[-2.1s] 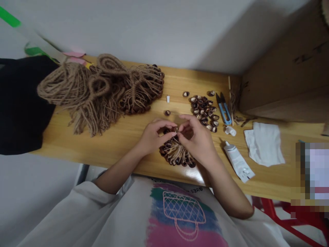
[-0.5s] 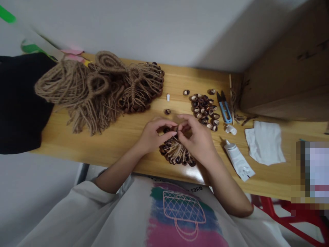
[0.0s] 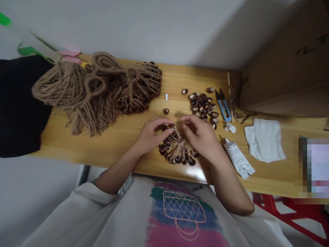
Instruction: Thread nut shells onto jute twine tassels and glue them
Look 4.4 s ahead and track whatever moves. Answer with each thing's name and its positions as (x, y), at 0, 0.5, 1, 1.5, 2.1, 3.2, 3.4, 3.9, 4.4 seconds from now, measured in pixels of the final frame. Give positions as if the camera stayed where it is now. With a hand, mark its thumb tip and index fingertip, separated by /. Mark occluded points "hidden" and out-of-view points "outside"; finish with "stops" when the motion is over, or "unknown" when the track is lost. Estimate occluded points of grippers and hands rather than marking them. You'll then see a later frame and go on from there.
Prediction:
left hand: (171, 130)/(174, 124) (172, 130)/(174, 124) (172, 131)/(175, 125) (172, 131)/(174, 125) (170, 129)/(174, 125) (180, 140)/(178, 130) stops
right hand: (184, 128)/(179, 121) (182, 131)/(176, 124) (180, 134)/(176, 121) (184, 132)/(179, 119) (185, 132)/(179, 119) (189, 129)/(181, 119) stops

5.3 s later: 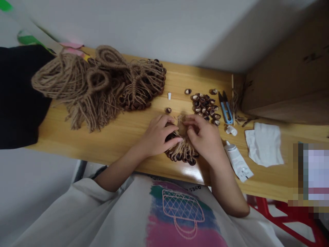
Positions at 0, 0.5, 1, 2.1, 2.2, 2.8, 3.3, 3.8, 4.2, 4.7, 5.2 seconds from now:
brown nut shell: (169, 110) (169, 110) (169, 110) (169, 110) (169, 110) (169, 110) (169, 110) (168, 110) (168, 110) (172, 115) (172, 117)
left hand: (181, 139)/(178, 130) (179, 134)/(177, 125) (170, 127)/(175, 117) (171, 131)/(181, 127) (170, 131)/(181, 127) (170, 132)/(182, 125) (162, 120)/(167, 114) (167, 115)/(169, 111) (167, 114)/(169, 111) (169, 120)/(174, 116) (170, 121)/(175, 116)
right hand: (191, 128)/(185, 119) (189, 128)/(184, 119) (181, 129)/(177, 117) (186, 126)/(181, 117) (186, 126)/(183, 117) (178, 128)/(179, 115) (181, 126)/(178, 120) (183, 125)/(178, 123) stops

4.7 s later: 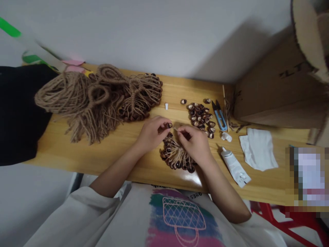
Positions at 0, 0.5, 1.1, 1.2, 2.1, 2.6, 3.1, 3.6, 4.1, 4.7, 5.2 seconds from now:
brown nut shell: (170, 125) (170, 126) (171, 128) (172, 129) (172, 129) (173, 130) (173, 130) (173, 130) hidden hidden hidden
left hand: (167, 129)/(172, 125) (168, 130)/(172, 126) (169, 131)/(174, 127) (169, 131)/(175, 127) (171, 132)/(176, 128) (172, 133)/(177, 129) (172, 133)/(178, 129) (173, 133)/(179, 129) (173, 133)/(179, 128) (174, 133)/(180, 129) (173, 133)/(178, 128)

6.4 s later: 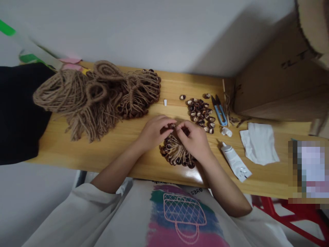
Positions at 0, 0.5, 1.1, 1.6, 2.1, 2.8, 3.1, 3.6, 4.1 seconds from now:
left hand: (170, 129)/(176, 124) (172, 129)/(176, 124) (175, 131)/(180, 126) (177, 131)/(180, 126) stops

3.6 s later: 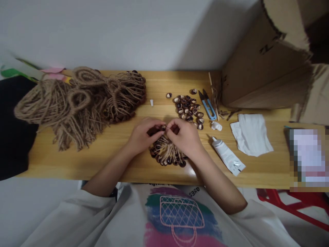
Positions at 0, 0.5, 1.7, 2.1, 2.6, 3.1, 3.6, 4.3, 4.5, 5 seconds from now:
right hand: (167, 131)/(166, 130) (168, 131)/(166, 131) (172, 131)/(170, 126) (170, 135)/(168, 126) (173, 132)/(170, 123) (170, 133)/(167, 123) (171, 133)/(166, 123) (173, 131)/(171, 120) stops

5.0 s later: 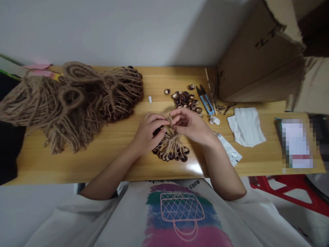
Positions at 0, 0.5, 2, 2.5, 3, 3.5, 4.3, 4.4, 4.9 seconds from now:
jute twine tassel with nut shells: (170, 145) (170, 145) (170, 144) (170, 143) (167, 142) (167, 142) (166, 143) (166, 143) (161, 150)
left hand: (166, 127)/(170, 125) (169, 128)/(169, 127) (164, 129)/(165, 130) (158, 126)/(165, 125) (144, 123)/(153, 115) stops
right hand: (173, 129)/(170, 116) (171, 128)/(169, 115) (179, 125)/(173, 121) (178, 122)/(177, 120) (180, 114)/(178, 111) (179, 114)/(177, 112) (171, 128)/(160, 123) (169, 129)/(158, 125) (164, 137)/(152, 133)

